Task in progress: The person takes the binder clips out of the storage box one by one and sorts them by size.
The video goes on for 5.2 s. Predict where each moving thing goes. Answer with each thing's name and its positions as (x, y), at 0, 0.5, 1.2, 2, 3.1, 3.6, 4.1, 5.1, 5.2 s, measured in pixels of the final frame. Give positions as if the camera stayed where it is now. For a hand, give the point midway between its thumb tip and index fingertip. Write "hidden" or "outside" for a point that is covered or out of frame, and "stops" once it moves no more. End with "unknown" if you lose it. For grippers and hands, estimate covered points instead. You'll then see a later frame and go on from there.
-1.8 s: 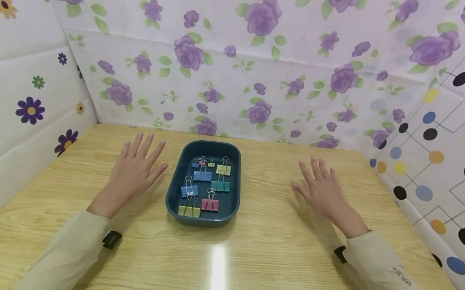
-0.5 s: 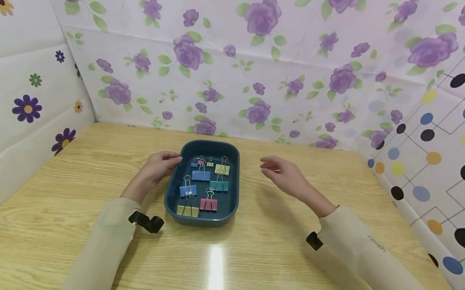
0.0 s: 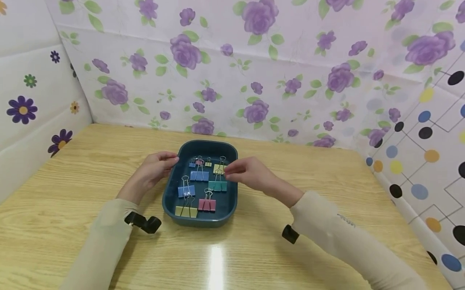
medium pink binder clip: (207, 205) (207, 205) (206, 205) (210, 187) (253, 162) (261, 170) (259, 173) stops
right hand: (223, 174) (209, 179) (204, 189) (206, 172) (248, 148) (257, 156) (257, 160) stops

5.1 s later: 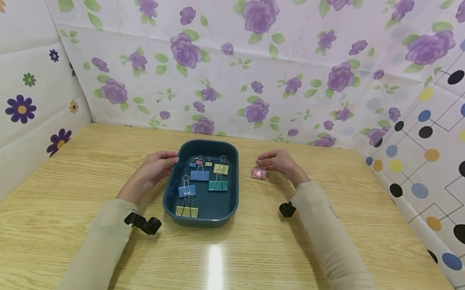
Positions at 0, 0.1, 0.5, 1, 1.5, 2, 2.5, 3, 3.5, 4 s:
medium blue binder clip: (187, 191) (187, 191) (187, 191) (187, 191) (187, 191) (187, 191) (187, 191) (187, 190) (186, 189) (196, 173)
right hand: (256, 160) (256, 160) (259, 150) (242, 141) (214, 144) (191, 162) (181, 168) (181, 175) (181, 175) (189, 159)

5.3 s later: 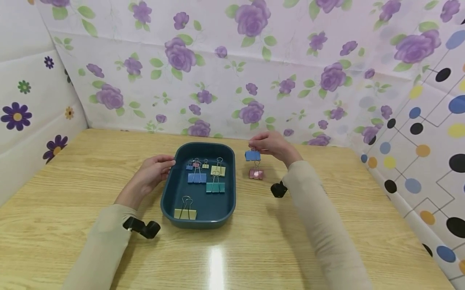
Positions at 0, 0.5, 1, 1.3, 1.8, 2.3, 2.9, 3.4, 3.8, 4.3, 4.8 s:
medium blue binder clip: (253, 155) (270, 163) (281, 173) stops
right hand: (247, 143) (265, 151) (275, 161) (277, 162) (275, 163) (276, 159) (269, 149) (247, 150) (230, 148) (215, 151) (215, 153)

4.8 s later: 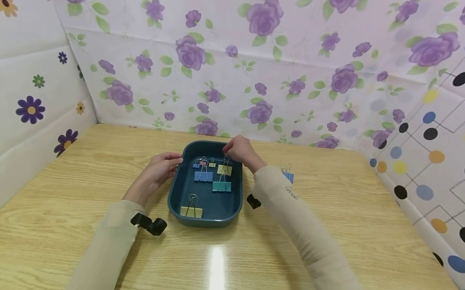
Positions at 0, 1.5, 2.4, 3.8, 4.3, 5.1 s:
medium yellow binder clip: (225, 170) (221, 170) (251, 155) (308, 174) (311, 182) (311, 181)
right hand: (223, 152) (217, 156) (246, 142) (303, 160) (305, 167) (305, 165)

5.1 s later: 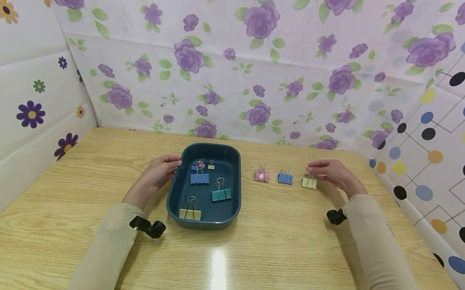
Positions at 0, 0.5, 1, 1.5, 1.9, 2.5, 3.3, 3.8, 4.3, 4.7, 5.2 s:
large teal binder clip: (222, 195) (222, 195) (222, 195) (222, 195) (222, 195) (220, 196) (217, 192) (228, 174) (245, 174) (255, 180) (260, 195)
right hand: (304, 166) (290, 154) (255, 164) (232, 167) (220, 172) (214, 179) (213, 175) (223, 157) (242, 156) (253, 162) (257, 177)

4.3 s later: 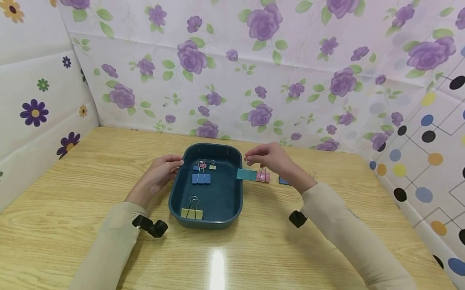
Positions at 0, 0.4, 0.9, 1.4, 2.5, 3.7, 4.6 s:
large teal binder clip: (246, 174) (257, 181) (262, 195) stops
right hand: (244, 156) (255, 163) (258, 177) (258, 181) (243, 171) (190, 195) (193, 190)

